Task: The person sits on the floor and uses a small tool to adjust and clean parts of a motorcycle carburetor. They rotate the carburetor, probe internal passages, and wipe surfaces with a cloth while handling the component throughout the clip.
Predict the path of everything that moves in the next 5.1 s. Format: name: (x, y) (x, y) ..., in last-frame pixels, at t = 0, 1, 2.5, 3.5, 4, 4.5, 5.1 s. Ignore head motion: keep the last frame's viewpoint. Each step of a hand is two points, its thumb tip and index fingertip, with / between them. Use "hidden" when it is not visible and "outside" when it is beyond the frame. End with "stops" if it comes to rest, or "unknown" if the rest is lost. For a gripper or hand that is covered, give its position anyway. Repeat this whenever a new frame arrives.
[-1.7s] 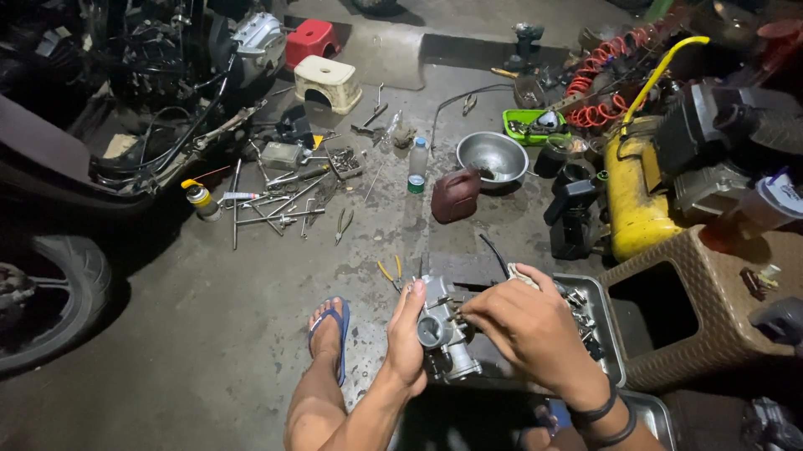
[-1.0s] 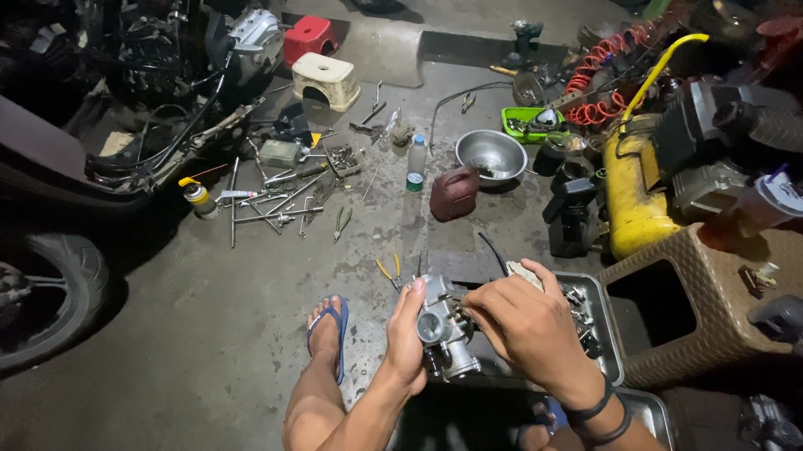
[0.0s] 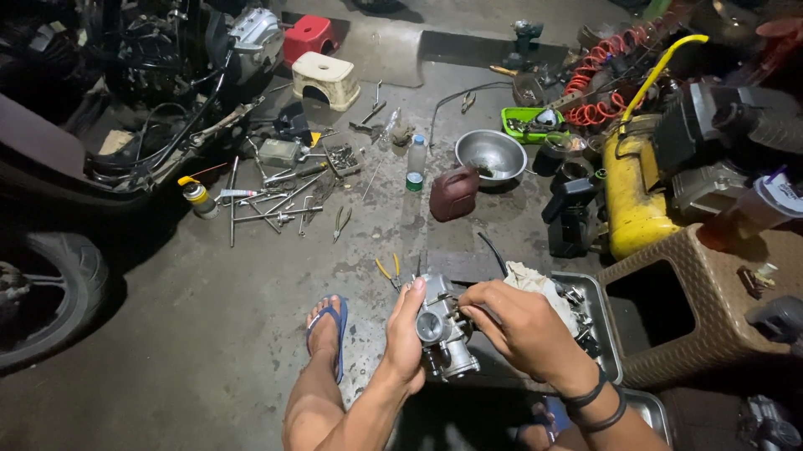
silver motorcycle carburetor: (442, 328) (444, 331) (450, 329) (456, 332) (460, 335) stops
small thin metal probe tool: (454, 299) (456, 305) (458, 293) (470, 308) (476, 311) stops
left hand: (419, 280)/(430, 275) (423, 283)/(430, 295) (427, 285)/(460, 293) (441, 296)/(440, 292) (450, 302)/(449, 295) stops
right hand: (466, 311)/(462, 305) (467, 319)/(468, 318) (469, 301)/(465, 295) (473, 310)/(481, 318) (485, 313)/(490, 320) (491, 319)/(494, 325) (486, 314)/(495, 324)

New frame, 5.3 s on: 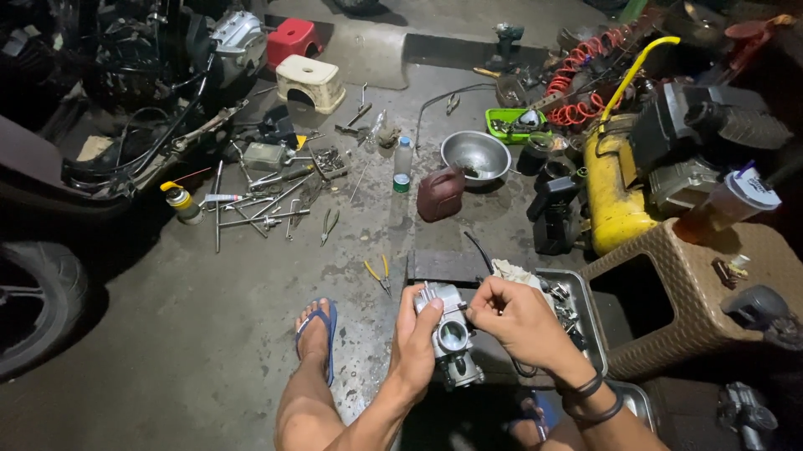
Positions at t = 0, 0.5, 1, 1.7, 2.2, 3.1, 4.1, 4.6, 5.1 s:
small thin metal probe tool: (463, 309) (461, 308) (458, 310) (464, 311) (485, 298) (487, 276) (477, 307) (465, 314) (474, 320)
left hand: (437, 301)/(435, 295) (435, 301)/(431, 292) (433, 302)/(429, 293) (439, 306)/(433, 295) (429, 298)/(436, 300) (423, 295)/(457, 310) (427, 305)/(436, 309) stops
right hand: (471, 313)/(481, 320) (467, 308)/(478, 316) (469, 315)/(474, 322) (474, 313)/(478, 320) (491, 301)/(493, 310) (504, 279)/(485, 272) (483, 314)/(485, 308) (474, 316)/(481, 318) (485, 328)/(488, 324)

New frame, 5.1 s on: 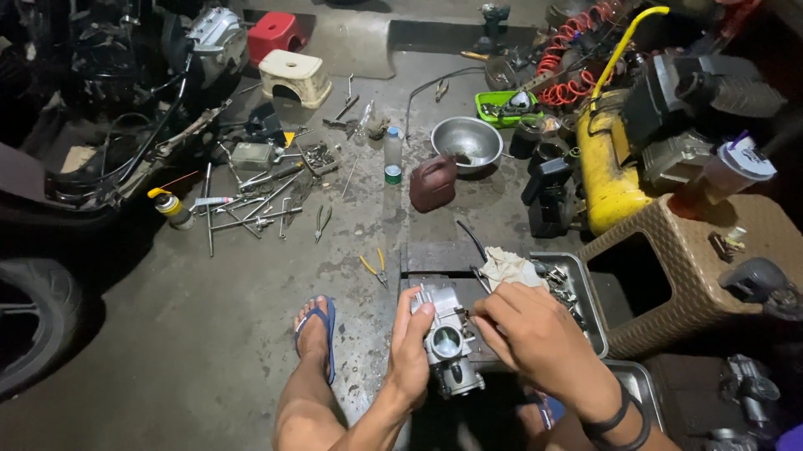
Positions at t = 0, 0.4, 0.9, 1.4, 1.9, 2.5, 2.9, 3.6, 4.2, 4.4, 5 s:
silver motorcycle carburetor: (447, 341) (444, 342) (444, 341) (444, 339) (444, 340) (440, 337) (445, 327) (454, 344) (461, 357) stops
small thin metal probe tool: (465, 312) (463, 311) (458, 308) (457, 306) (466, 311) (476, 293) (461, 290) (465, 322) (460, 313) stops
left hand: (429, 307)/(430, 297) (420, 297)/(457, 311) (420, 300)/(436, 307) (425, 300)/(431, 299) (427, 303)/(435, 301) (411, 291)/(455, 307) (413, 297)/(429, 284) (424, 305)/(453, 299) (425, 301)/(468, 312) (423, 302)/(468, 310) (419, 308)/(459, 310)
right hand: (477, 320)/(480, 315) (477, 316)/(476, 312) (468, 317)/(468, 312) (467, 314)/(472, 311) (477, 325)/(477, 320) (484, 296)/(483, 299) (465, 286)/(464, 293) (476, 328)/(475, 323) (473, 319)/(467, 310) stops

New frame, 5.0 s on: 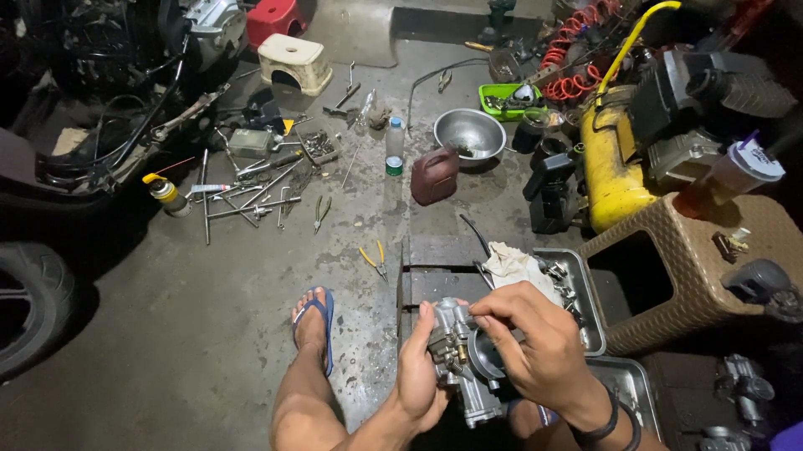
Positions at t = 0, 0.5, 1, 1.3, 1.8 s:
silver motorcycle carburetor: (465, 357) (464, 358) (448, 370) stops
small thin metal probe tool: (467, 312) (468, 311) (480, 305) (499, 304) (505, 318)
left hand: (425, 303)/(466, 306) (424, 302)/(466, 305) (392, 311)/(454, 310) (388, 312)/(450, 310) (389, 309)/(447, 307)
right hand: (483, 316)/(476, 309) (485, 315)/(478, 309) (497, 310)/(491, 303) (520, 311)/(513, 312) (529, 313)/(511, 315)

